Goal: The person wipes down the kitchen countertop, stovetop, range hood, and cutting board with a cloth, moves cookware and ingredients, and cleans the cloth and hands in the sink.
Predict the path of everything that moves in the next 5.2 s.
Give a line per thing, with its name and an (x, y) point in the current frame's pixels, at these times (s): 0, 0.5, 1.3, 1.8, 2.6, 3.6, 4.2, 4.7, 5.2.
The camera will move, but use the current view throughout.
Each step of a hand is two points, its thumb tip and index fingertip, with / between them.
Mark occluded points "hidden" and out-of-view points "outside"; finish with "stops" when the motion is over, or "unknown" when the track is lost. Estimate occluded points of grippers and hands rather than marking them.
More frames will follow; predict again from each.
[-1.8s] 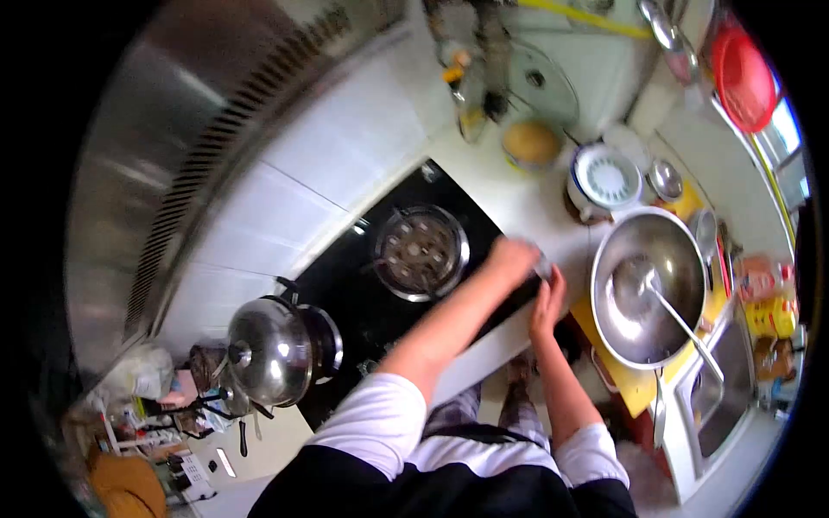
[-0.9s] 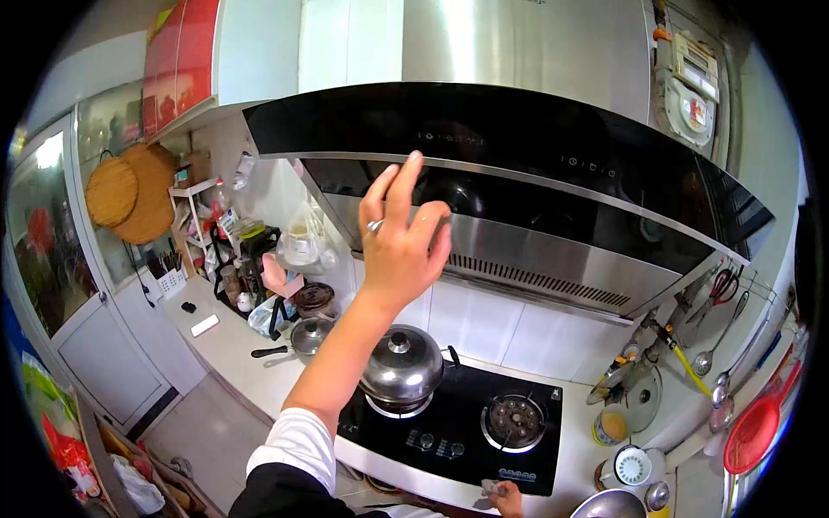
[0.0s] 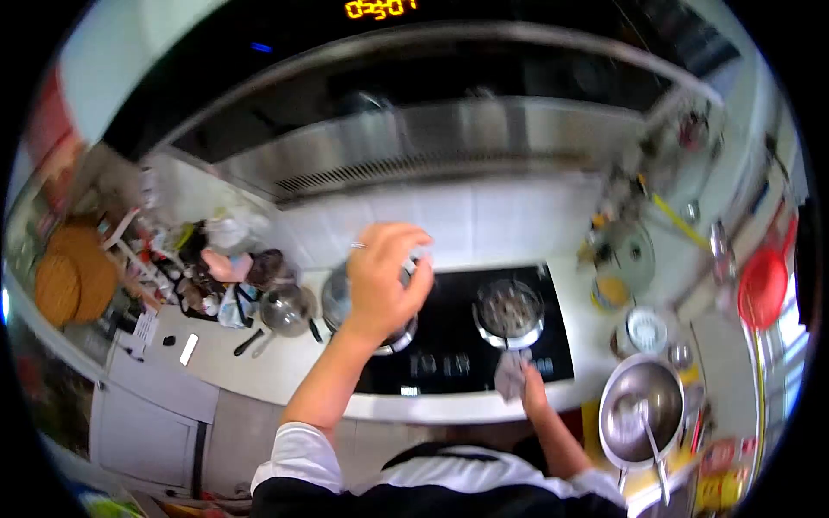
gray cleaning cloth: (512, 373) (510, 367) (440, 319) (444, 273) (507, 213) (540, 246) (565, 252) (574, 283) (548, 268)
left hand: (426, 262)/(425, 242) (500, 387)/(496, 380) (452, 339)/(447, 325) (454, 278)/(446, 277) (506, 221)/(504, 219) (535, 250)/(540, 246) (559, 255)/(561, 252) (561, 298)/(571, 291) (537, 271)/(542, 272)
right hand: (524, 363)/(513, 364) (518, 362)/(509, 368) (541, 375)/(545, 359) (552, 370)/(562, 355) stops

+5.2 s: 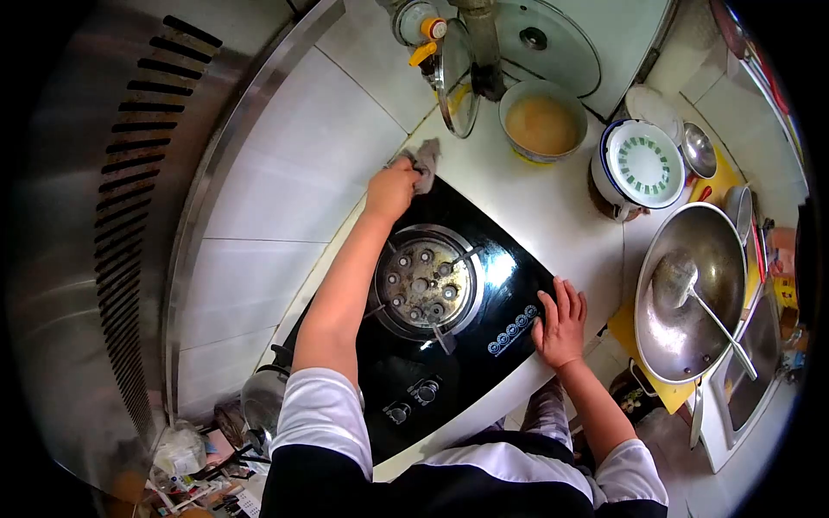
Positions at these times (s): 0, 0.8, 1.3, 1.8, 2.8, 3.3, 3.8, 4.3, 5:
gray cleaning cloth: (421, 166) (529, 190) (415, 188) (379, 200) (297, 314) (351, 338) (363, 376) (390, 426) (391, 363)
left hand: (410, 187)/(418, 180) (524, 206)/(536, 205) (403, 214)/(416, 195) (377, 229)/(383, 205) (313, 313)/(298, 311) (378, 354)/(364, 340) (378, 399)/(374, 379) (414, 441)/(404, 429) (393, 391)/(400, 375)
right hand: (542, 321)/(543, 292) (540, 321)/(543, 294) (540, 319)/(541, 292) (539, 319)/(541, 291) (540, 318)/(538, 292) (538, 318)/(538, 294) (538, 318)/(539, 295) (541, 314)/(540, 291) (538, 392)/(528, 384)

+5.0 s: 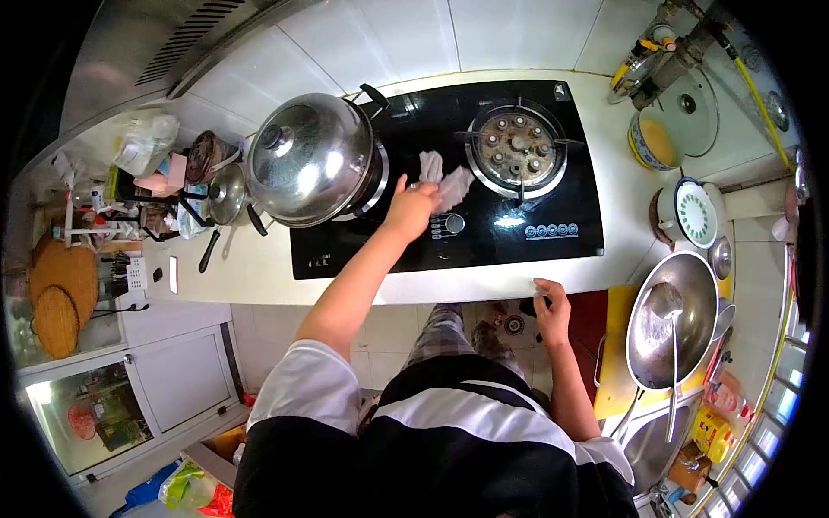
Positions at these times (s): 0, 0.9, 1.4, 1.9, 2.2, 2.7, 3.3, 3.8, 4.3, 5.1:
gray cleaning cloth: (443, 183) (344, 229) (473, 243) (524, 218) (546, 206) (520, 236) (500, 205) (558, 259) (548, 212) (585, 117)
left hand: (422, 207)/(438, 199) (351, 247)/(347, 232) (494, 291)/(485, 255) (550, 273)/(538, 229) (564, 254)/(556, 206) (529, 294)/(528, 251) (508, 217)/(500, 201) (555, 284)/(562, 266) (517, 250)/(517, 217) (517, 252)/(519, 217)
right hand: (539, 296)/(538, 282) (537, 285)/(532, 276) (544, 293)/(540, 283) (553, 301)/(550, 292) (554, 298)/(549, 291) (547, 307)/(543, 298) (540, 313)/(535, 305) (579, 271)/(565, 256) (538, 222)/(551, 204) (581, 128)/(587, 112)

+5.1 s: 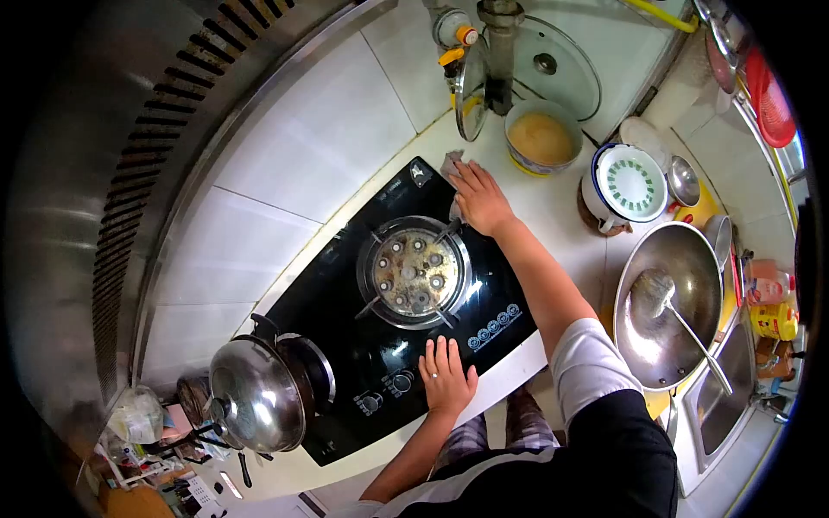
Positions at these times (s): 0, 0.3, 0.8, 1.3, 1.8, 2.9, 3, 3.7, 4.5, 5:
gray cleaning cloth: (455, 181) (432, 168) (487, 214) (549, 291) (459, 387) (352, 434) (356, 434) (324, 427) (342, 445) (342, 445)
small steel saucepan with glass lid and black handle: (228, 426) (228, 426) (228, 426) (228, 426) (228, 426) (228, 426) (228, 426) (228, 429) (239, 448) (236, 475)
left hand: (471, 367)/(451, 340) (471, 367)/(451, 340) (469, 368)/(452, 341) (469, 366)/(451, 343) (422, 476)/(424, 467) (331, 486)/(328, 481) (322, 485)/(319, 481) (252, 467)/(241, 456) (263, 475)/(263, 478) (251, 497)/(250, 498)
right hand: (459, 197)/(454, 174) (434, 181)/(424, 162) (486, 232)/(482, 212) (539, 307)/(547, 279) (448, 406)/(451, 383) (374, 456)/(355, 442) (377, 456)/(359, 442) (344, 445)/(324, 434) (352, 503)/(344, 497) (305, 486)/(305, 480)

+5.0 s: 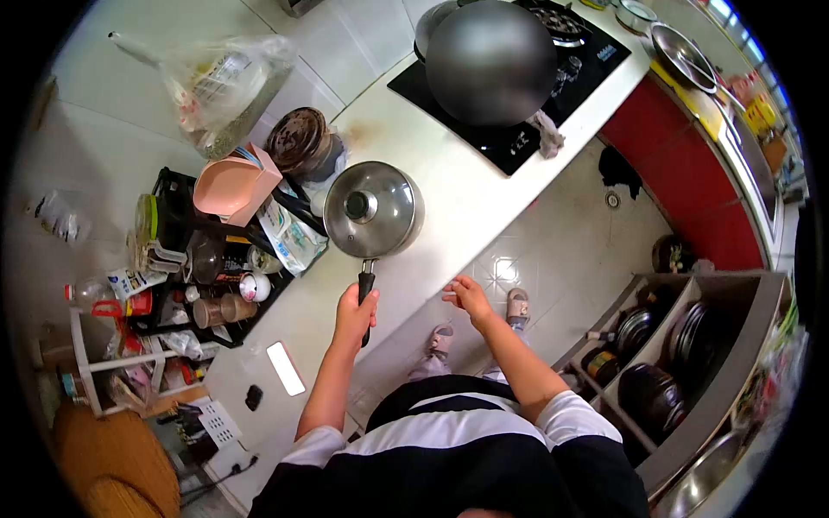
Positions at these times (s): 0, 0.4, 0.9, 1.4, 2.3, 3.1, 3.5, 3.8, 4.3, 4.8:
gray cleaning cloth: (547, 133) (547, 133) (547, 133) (547, 133) (547, 133) (547, 133) (547, 133) (547, 133) (547, 133) (534, 119)
small steel saucepan with glass lid and black handle: (372, 210) (353, 279) (374, 312) (449, 350) (468, 241) hidden hidden hidden hidden hidden
red cabinet door with silver edge: hidden hidden (473, 272) (523, 271) (538, 269) (529, 268) (509, 268) hidden hidden hidden
left hand: (377, 287)/(372, 296) (338, 354)/(333, 356) (354, 385)/(349, 384) (409, 407)/(403, 404) (462, 271)/(460, 276) (441, 251)/(429, 246) (459, 298)/(457, 286) (421, 370)/(428, 358) (383, 350)/(387, 340) (471, 290)/(475, 278)
right hand: (451, 282)/(447, 278) (422, 293)/(423, 287) (429, 296)/(432, 298) (521, 332)/(521, 335) (539, 335)/(538, 337) (530, 337)/(532, 332) (493, 333)/(502, 318) (434, 299)/(450, 287) (435, 297)/(434, 289) (543, 124)/(551, 119)

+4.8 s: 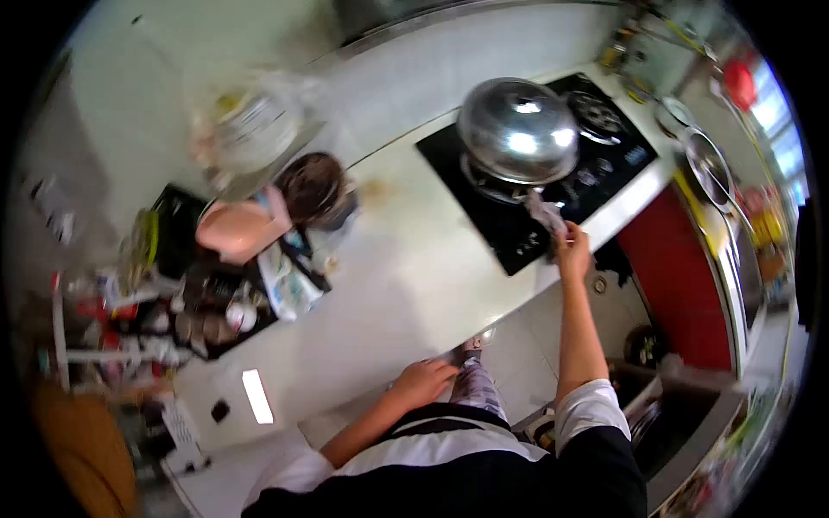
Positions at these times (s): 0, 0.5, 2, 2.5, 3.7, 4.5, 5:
gray cleaning cloth: (549, 221) (467, 250) (434, 264) (436, 237) (428, 128) (442, 133) (459, 191)
left hand: (449, 381)/(456, 371) (466, 342)/(464, 327) (441, 320)/(444, 301) (453, 262)/(440, 230) (434, 144)/(437, 128) (444, 150)/(445, 129) (461, 208)/(463, 189)
right hand: (557, 232)/(566, 226) (483, 269)/(486, 264) (494, 274)/(495, 256) (495, 248)/(499, 228) stops

